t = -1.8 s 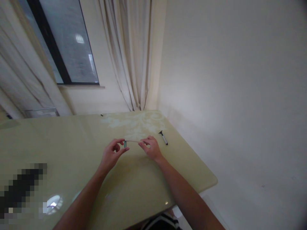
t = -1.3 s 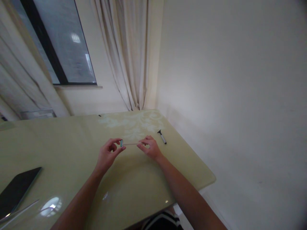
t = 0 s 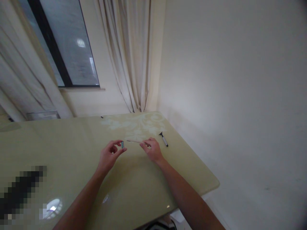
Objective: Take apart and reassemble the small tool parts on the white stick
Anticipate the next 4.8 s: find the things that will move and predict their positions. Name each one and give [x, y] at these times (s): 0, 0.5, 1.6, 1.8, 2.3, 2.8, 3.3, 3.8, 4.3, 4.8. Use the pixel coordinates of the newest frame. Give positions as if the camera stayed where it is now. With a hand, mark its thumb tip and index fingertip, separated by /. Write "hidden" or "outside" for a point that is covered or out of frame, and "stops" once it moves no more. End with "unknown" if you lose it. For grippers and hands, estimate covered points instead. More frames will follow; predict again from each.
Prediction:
green razor blade cartridge: [123, 144] [122, 145] [121, 144] [122, 145] [123, 145] [124, 146] [123, 146] [122, 145] [120, 145] [153, 140]
white toothbrush: [139, 142] [136, 147] [135, 147] [137, 144] [139, 142] [139, 143] [136, 144] [135, 146] [139, 141] [168, 133]
left hand: [126, 148]/[123, 143] [125, 147]/[122, 142] [125, 148]/[122, 142] [125, 148]/[122, 142] [126, 148]/[122, 142] [127, 149]/[123, 143] [126, 148]/[123, 143] [125, 148]/[122, 142] [123, 148]/[120, 142] [155, 143]/[151, 138]
right hand: [140, 144]/[140, 145] [138, 147]/[138, 147] [137, 148]/[136, 147] [138, 146]/[138, 146] [139, 144]/[140, 146] [139, 144]/[139, 144] [137, 146]/[138, 145] [136, 146]/[137, 144] [143, 141]/[143, 141] [170, 135]/[169, 138]

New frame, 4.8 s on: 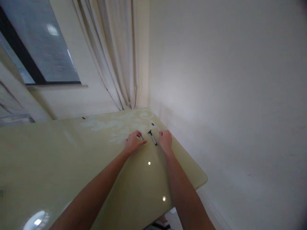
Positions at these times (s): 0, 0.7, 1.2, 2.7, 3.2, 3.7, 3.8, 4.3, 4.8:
green razor blade cartridge: [142, 138] [144, 139] [144, 138] [143, 139] [143, 139] [143, 139] [144, 139] [143, 139] [107, 147]
left hand: [145, 142]/[141, 137] [145, 140]/[143, 137] [145, 140]/[143, 137] [146, 140]/[143, 137] [145, 140]/[143, 138] [146, 140]/[143, 138] [146, 140]/[143, 138] [145, 140]/[143, 137] [109, 150]/[108, 146]
right hand: [160, 132]/[159, 134] [163, 138]/[160, 137] [164, 138]/[162, 135] [164, 138]/[162, 135] [163, 138]/[162, 135] [163, 137]/[162, 134] [162, 136]/[161, 133] [153, 135]/[152, 134] [151, 137]/[151, 135]

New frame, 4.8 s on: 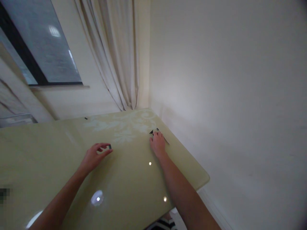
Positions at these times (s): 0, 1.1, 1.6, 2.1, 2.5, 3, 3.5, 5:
green razor blade cartridge: [110, 147] [93, 153] [91, 156] stops
white toothbrush: [165, 139] [165, 139] [152, 132] [121, 144] [121, 145] stops
silver and black razor handle: [154, 134] [110, 153] [109, 151] [110, 152] [117, 144] [127, 157] [126, 162] [122, 157]
dark razor blade cartridge: [151, 132] [104, 145] [104, 145] [106, 144] [115, 134] [118, 153] [115, 158] [114, 155]
left hand: [112, 150]/[110, 146] [97, 152]/[96, 151] [113, 154]/[107, 163] [110, 156]/[106, 164] [117, 155]/[115, 161] [117, 157]/[119, 147] [119, 164]/[120, 152] [118, 159]/[117, 150]
right hand: [152, 138]/[152, 135] [124, 143]/[125, 139] [155, 137]/[152, 136] [123, 148]/[122, 144] [116, 140]/[114, 148] [123, 153]/[121, 161] [120, 158]/[122, 171] [119, 156]/[127, 165]

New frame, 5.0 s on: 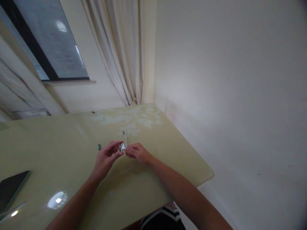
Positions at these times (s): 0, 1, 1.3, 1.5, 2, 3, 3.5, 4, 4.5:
green razor blade cartridge: [99, 147] [99, 147] [99, 147] [99, 147] [108, 147] [128, 146] stops
silver and black razor handle: [128, 149] [145, 134] [157, 130] [159, 129] [152, 131] [137, 142] [140, 141] [137, 143] [138, 144]
dark razor blade cartridge: [120, 147] [133, 142] [151, 133] stops
left hand: [123, 151]/[122, 143] [137, 145]/[135, 138] [153, 137]/[152, 133] [154, 137]/[151, 132] [115, 143]/[112, 140] [129, 150]/[130, 142] [131, 151]/[131, 141] [130, 149]/[132, 146] [129, 148]/[131, 147]
right hand: [125, 149]/[132, 157] [145, 129]/[142, 138] [158, 124]/[154, 132] [160, 123]/[156, 131] [152, 125]/[149, 134] [130, 147]/[131, 148] [132, 146]/[133, 147] [130, 147]/[130, 148] [128, 151]/[128, 147]

